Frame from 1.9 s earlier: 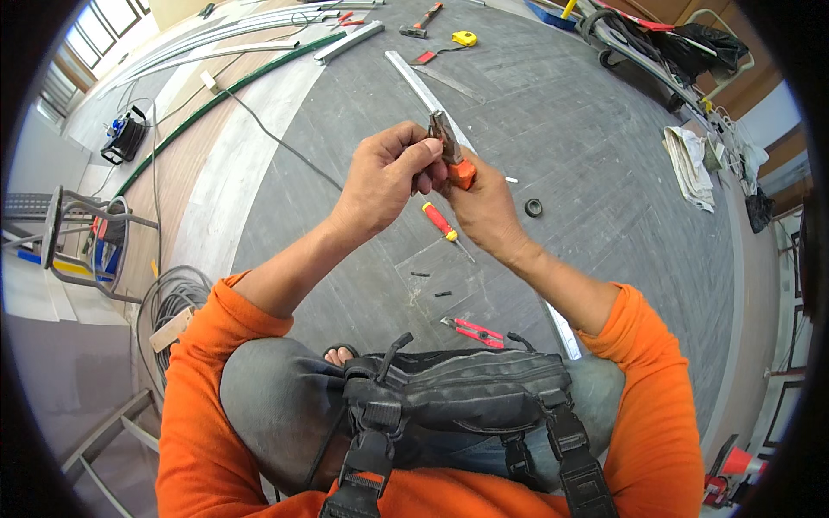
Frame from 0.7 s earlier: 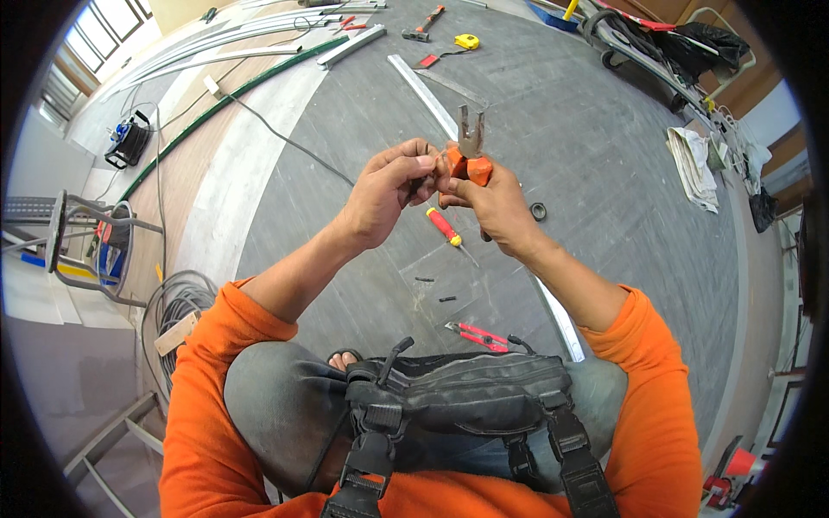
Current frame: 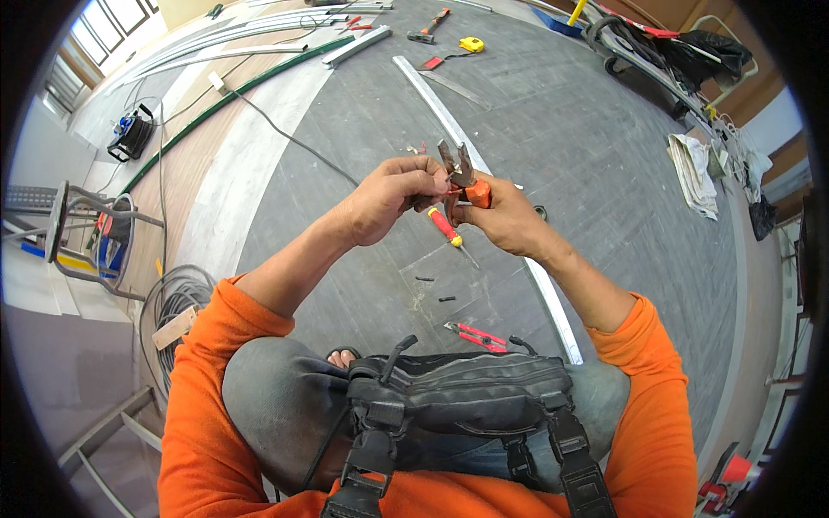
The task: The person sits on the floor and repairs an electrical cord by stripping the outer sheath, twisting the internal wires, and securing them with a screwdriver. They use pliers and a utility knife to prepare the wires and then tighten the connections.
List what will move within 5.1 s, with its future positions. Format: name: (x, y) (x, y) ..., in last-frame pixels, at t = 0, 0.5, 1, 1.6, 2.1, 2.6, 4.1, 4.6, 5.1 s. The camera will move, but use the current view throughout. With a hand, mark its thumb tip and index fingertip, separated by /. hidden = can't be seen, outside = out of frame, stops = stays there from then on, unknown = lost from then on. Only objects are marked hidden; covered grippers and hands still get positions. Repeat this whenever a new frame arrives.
orange-handled pliers: (466, 186) (464, 188) (464, 182) (456, 177) (446, 188) (474, 244) (489, 318) stops
dark electrical cord with stripped wires: (438, 196) (438, 194) (431, 180) (428, 165) (429, 157) (401, 141) (445, 184) (456, 177) (456, 169)
left hand: (447, 181)/(441, 188) (448, 179)/(442, 187) (452, 194)/(441, 184) (440, 169)/(437, 173) (426, 167)/(427, 186) (412, 146)/(415, 169) (441, 176)/(453, 197) (451, 177)/(450, 182) (451, 175)/(449, 181)
right hand: (456, 212)/(450, 199) (454, 212)/(445, 184) (451, 204)/(458, 190) (440, 200)/(443, 190) (430, 190)/(430, 191) (464, 254)/(463, 250) (492, 172)/(491, 162) (461, 176)/(459, 178) (466, 171)/(461, 171)

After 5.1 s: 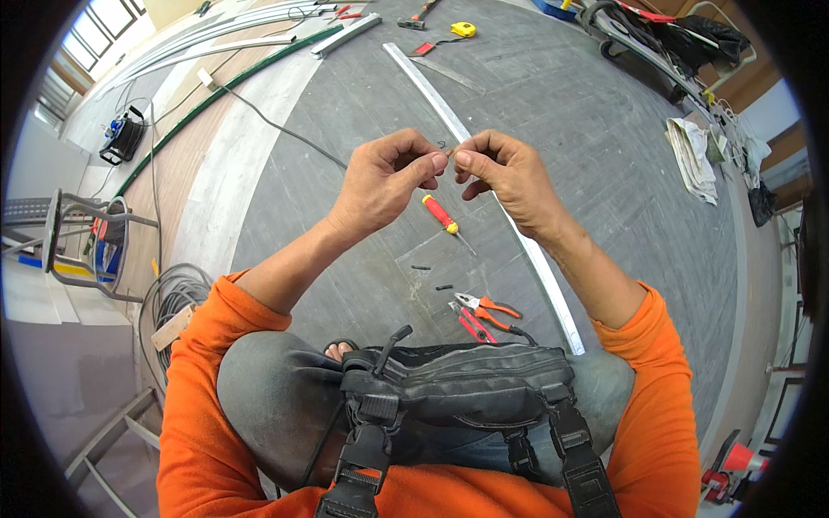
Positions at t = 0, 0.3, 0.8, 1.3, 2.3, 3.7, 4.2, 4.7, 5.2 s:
dark electrical cord with stripped wires: (448, 154) (443, 158) (441, 155) (443, 160) (433, 145) (442, 159) (442, 159) (441, 188) (442, 160)
left hand: (442, 160)/(441, 166) (443, 163)/(440, 168) (440, 158)/(437, 157) (442, 168)/(439, 163) (437, 156)/(433, 155) (439, 166)/(438, 163) (442, 171)/(440, 164) (442, 171)/(451, 198) (443, 162)/(443, 166)
right hand: (458, 156)/(453, 156) (451, 159)/(447, 157) (464, 150)/(460, 165) (458, 171)/(461, 162) (461, 157)/(466, 156) (457, 172)/(464, 159) (458, 163)/(456, 142) (458, 191)/(462, 184) (460, 164)/(465, 148)

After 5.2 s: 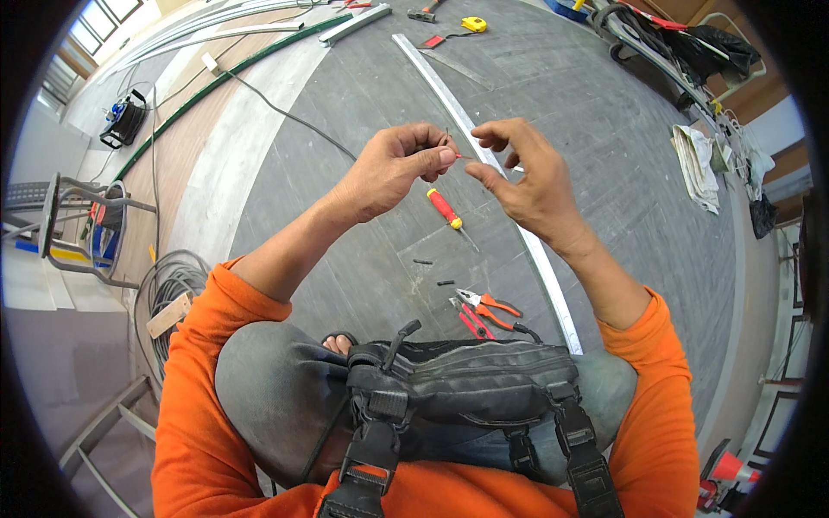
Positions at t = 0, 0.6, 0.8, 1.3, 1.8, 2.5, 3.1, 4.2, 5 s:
dark electrical cord with stripped wires: (453, 153) (446, 140) (454, 147) (449, 131) (452, 135) (452, 141) (457, 159) (459, 168) (455, 161)
left hand: (455, 155)/(454, 158) (448, 144)/(448, 145) (452, 151)/(452, 153) (447, 137)/(449, 133) (448, 140)/(446, 136) (449, 150)/(447, 149) (455, 163)/(448, 159) (442, 170)/(442, 165) (441, 163)/(445, 153)
right hand: (473, 158)/(479, 141) (470, 154)/(479, 137) (465, 159)/(472, 144) (459, 153)/(472, 133) (470, 145)/(469, 141) (472, 158)/(480, 138) (475, 150)/(477, 144) (475, 172)/(478, 165) (466, 167)/(471, 167)

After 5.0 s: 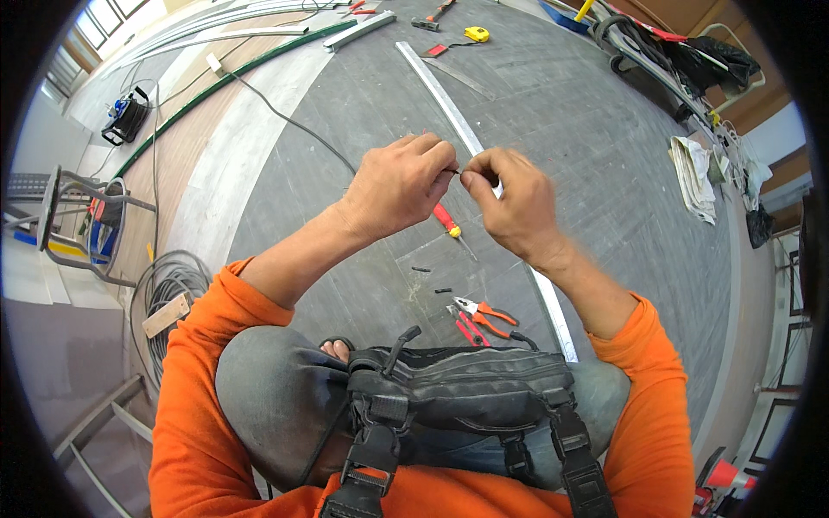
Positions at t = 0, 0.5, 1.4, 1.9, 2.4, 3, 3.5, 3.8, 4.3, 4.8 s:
dark electrical cord with stripped wires: (456, 171) (456, 167) (459, 171) (460, 169) (453, 167) (471, 166) (505, 216) (487, 263) (480, 281) (483, 177)
left hand: (442, 172)/(446, 164) (455, 168)/(449, 173) (446, 168)/(447, 161) (450, 172)/(446, 169) (450, 179)/(448, 172) (467, 166)/(471, 171) (500, 222)/(503, 217) (482, 267)/(482, 264) (483, 288)/(480, 280) (475, 176)/(472, 159)
right hand: (466, 177)/(471, 177) (472, 176)/(476, 162) (471, 169)/(466, 182) (468, 177)/(478, 170) (469, 175)/(475, 164) (481, 172)/(490, 180) (512, 217)/(518, 226) (493, 259)/(495, 276) (494, 280)/(489, 280) (465, 168)/(456, 155)

